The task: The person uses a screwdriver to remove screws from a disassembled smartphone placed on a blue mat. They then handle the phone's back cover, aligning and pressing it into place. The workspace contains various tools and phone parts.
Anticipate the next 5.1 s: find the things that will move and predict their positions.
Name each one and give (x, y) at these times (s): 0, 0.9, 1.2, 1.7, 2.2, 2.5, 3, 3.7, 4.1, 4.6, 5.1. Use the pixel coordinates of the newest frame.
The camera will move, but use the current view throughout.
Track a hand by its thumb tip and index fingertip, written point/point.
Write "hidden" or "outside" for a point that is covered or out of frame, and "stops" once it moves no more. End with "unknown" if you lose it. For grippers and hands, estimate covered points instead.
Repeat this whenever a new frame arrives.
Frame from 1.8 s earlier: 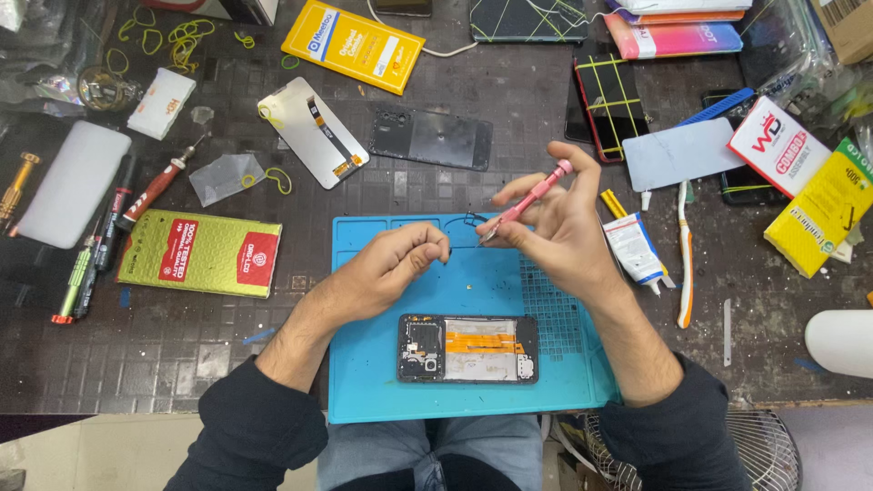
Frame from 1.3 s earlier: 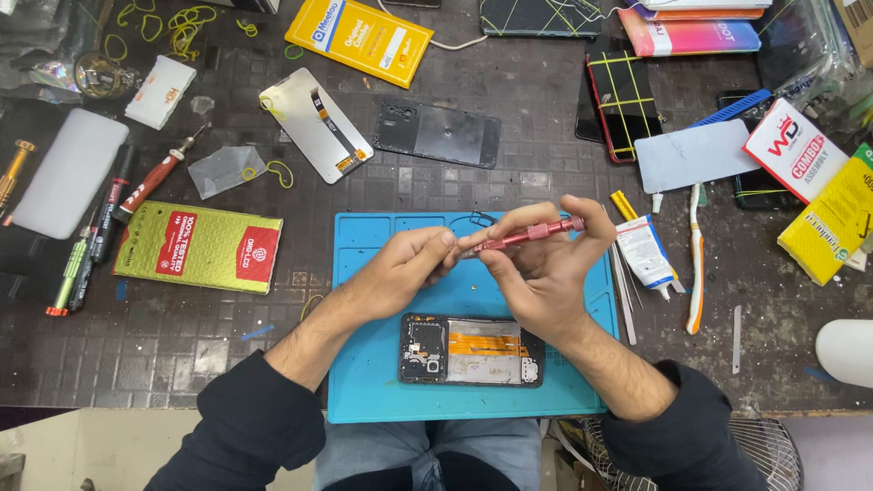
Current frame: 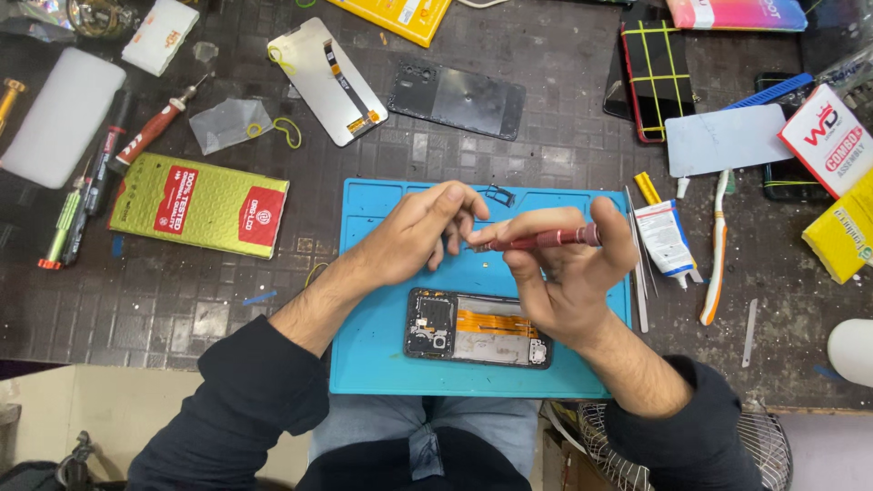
pink-red precision screwdriver: (539, 240) (430, 336) (417, 347) (422, 356) (428, 365) (432, 366) (426, 385) (431, 378) stops
left hand: (454, 188)/(482, 217) (453, 184)/(485, 206) (453, 184)/(485, 205) (454, 185)/(485, 204) (434, 182)/(480, 203) (439, 205)/(428, 196) (410, 180)/(399, 184) (451, 223)/(458, 205) (455, 225)/(448, 214) (439, 176)/(440, 188) (436, 168)/(439, 196)
right hand: (506, 250)/(583, 207) (428, 370)/(402, 344) (432, 366)/(396, 362) (429, 386)/(426, 361) (431, 370)/(425, 367) (432, 379)/(432, 377) (420, 396)/(417, 396) (425, 394)/(427, 393) (425, 390)/(434, 388) (425, 382)/(424, 384) (422, 389)/(428, 382)

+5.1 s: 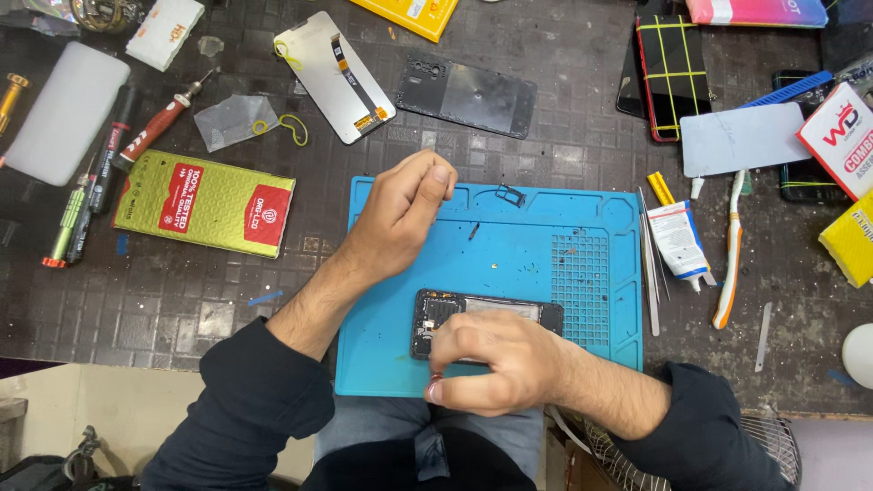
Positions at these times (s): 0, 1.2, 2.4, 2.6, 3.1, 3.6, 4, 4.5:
pink-red precision screwdriver: (434, 382) (549, 238) (560, 217) (558, 220) (554, 227) (548, 240) (428, 354) hidden
left hand: (442, 166)/(445, 195) (467, 192)/(467, 222) (482, 213)/(482, 235) (483, 212)/(481, 236) (483, 213)/(483, 238) (480, 210)/(489, 237) (478, 203)/(485, 235) (480, 202)/(487, 235)
right hand: (427, 392)/(434, 387) (509, 254)/(603, 209) (518, 231)/(610, 191) (516, 232)/(606, 194) (513, 234)/(601, 210) (507, 247)/(593, 220) (431, 367)/(435, 330) (435, 359)/(414, 346)

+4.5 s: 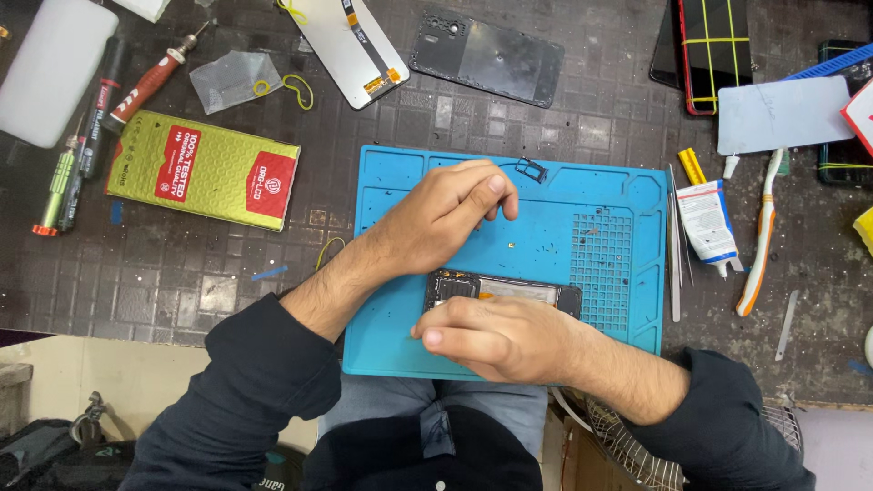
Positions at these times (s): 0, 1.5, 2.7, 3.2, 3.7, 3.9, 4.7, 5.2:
pink-red precision screwdriver: hidden (441, 368) (441, 380) (436, 382) (429, 387) (437, 382) (428, 374) (427, 374)
left hand: (502, 178)/(506, 214) (500, 179)/(503, 212) (504, 187)/(505, 218) (506, 184)/(505, 215) (504, 183)/(504, 216) (504, 184)/(504, 217) (501, 184)/(502, 219) (466, 146)/(482, 193)
right hand: (445, 343)/(427, 331) (439, 374)/(445, 383) (431, 381)/(440, 401) (432, 377)/(436, 399) (431, 389)/(429, 408) (426, 381)/(425, 408) (422, 378)/(420, 398) (427, 382)/(429, 392)

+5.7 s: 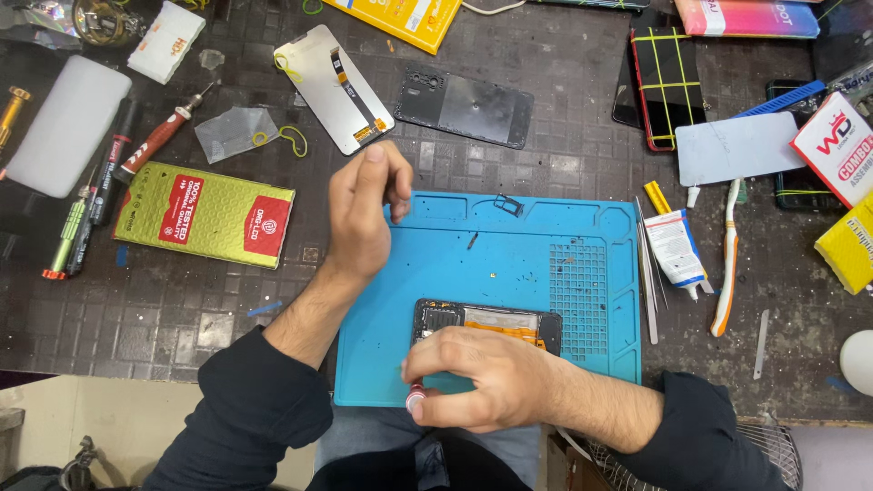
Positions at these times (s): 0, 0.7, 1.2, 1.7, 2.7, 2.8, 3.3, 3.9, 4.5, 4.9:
pink-red precision screwdriver: (416, 394) (418, 397) (419, 395) (421, 393) (424, 387) (424, 385) (440, 370) (561, 173) (539, 178) (540, 181)
left hand: (370, 148)/(400, 195) (254, 124)/(306, 172) (260, 124)/(310, 172) (273, 129)/(320, 171) (287, 133)/(333, 179) (287, 132)/(334, 180) (294, 135)/(336, 177) (321, 138)/(356, 183) (365, 150)/(388, 197) (491, 352)/(491, 284)
right hand: (415, 404)/(411, 406) (420, 397)/(412, 418) (420, 398)/(412, 418) (418, 398)/(415, 416) (420, 389)/(417, 404) (419, 392)/(419, 403) (438, 384)/(444, 383) (566, 186)/(551, 154) (525, 214)/(528, 192) (522, 217)/(526, 202)

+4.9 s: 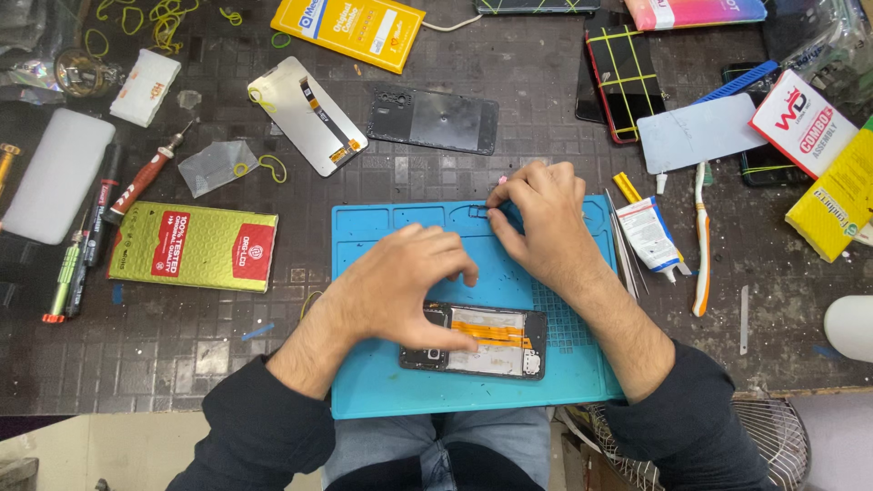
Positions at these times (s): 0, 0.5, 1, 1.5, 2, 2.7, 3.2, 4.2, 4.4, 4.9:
opened black smartphone with cracked screen: (473, 341) (473, 339) (461, 267) (435, 231) (408, 223) (403, 233) (434, 247) (392, 207) stops
small black SIM tray: (480, 211) (487, 215) (535, 166) (520, 178) (502, 193) (471, 264) (506, 211) (460, 250) stops
left hand: (469, 351)/(463, 286) (470, 375)/(483, 301) (455, 270)/(458, 229) (436, 226)/(438, 199) (401, 218)/(448, 184) (409, 219)/(430, 205) (461, 279)/(437, 247) (384, 190)/(399, 192) (382, 187)/(395, 188) (384, 189)/(390, 184)
right hand: (492, 217)/(493, 203) (490, 220)/(495, 207) (548, 172)/(558, 169) (535, 182)/(540, 173) (512, 198)/(519, 188) (485, 260)/(490, 246) (524, 209)/(524, 199) (470, 268)/(486, 247) (469, 271)/(483, 254) (470, 271)/(489, 269)

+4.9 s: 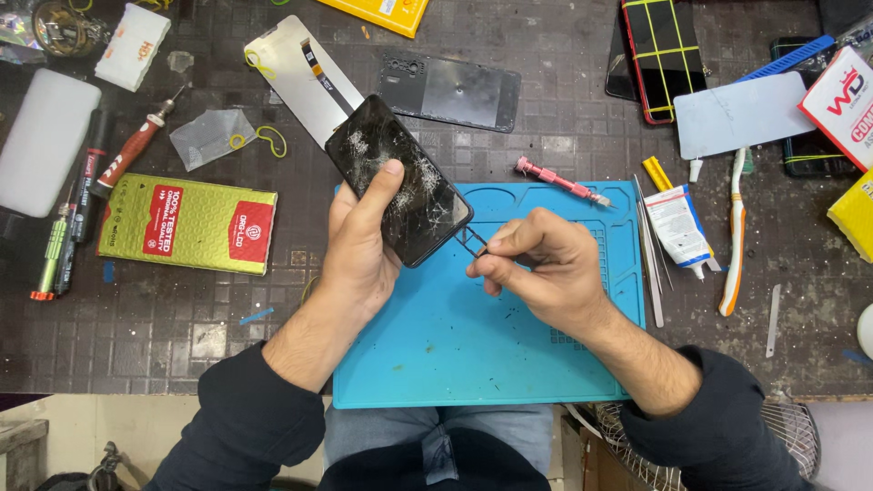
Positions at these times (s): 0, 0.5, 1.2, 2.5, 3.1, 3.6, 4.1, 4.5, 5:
opened black smartphone with cracked screen: (398, 181) (395, 181) (411, 190) (455, 243) (441, 271) (462, 301) (451, 336) stops
small black SIM tray: (472, 241) (472, 244) (480, 261) hidden hidden hidden hidden hidden hidden
left hand: (393, 166)/(400, 159) (394, 166)/(399, 159) (416, 184)/(414, 168) (473, 255)/(479, 224) (415, 238)/(485, 229) (470, 369)/(501, 263) (477, 282)/(477, 260) (466, 232)/(462, 221) (467, 226)/(463, 215)
right hand: (486, 261)/(507, 260) (484, 260)/(508, 261) (473, 292)/(499, 255) (604, 208)/(550, 203) (679, 136)/(620, 149) (700, 125)/(634, 148) (601, 151)/(568, 170) (554, 160)/(554, 170) (485, 148)/(512, 73)

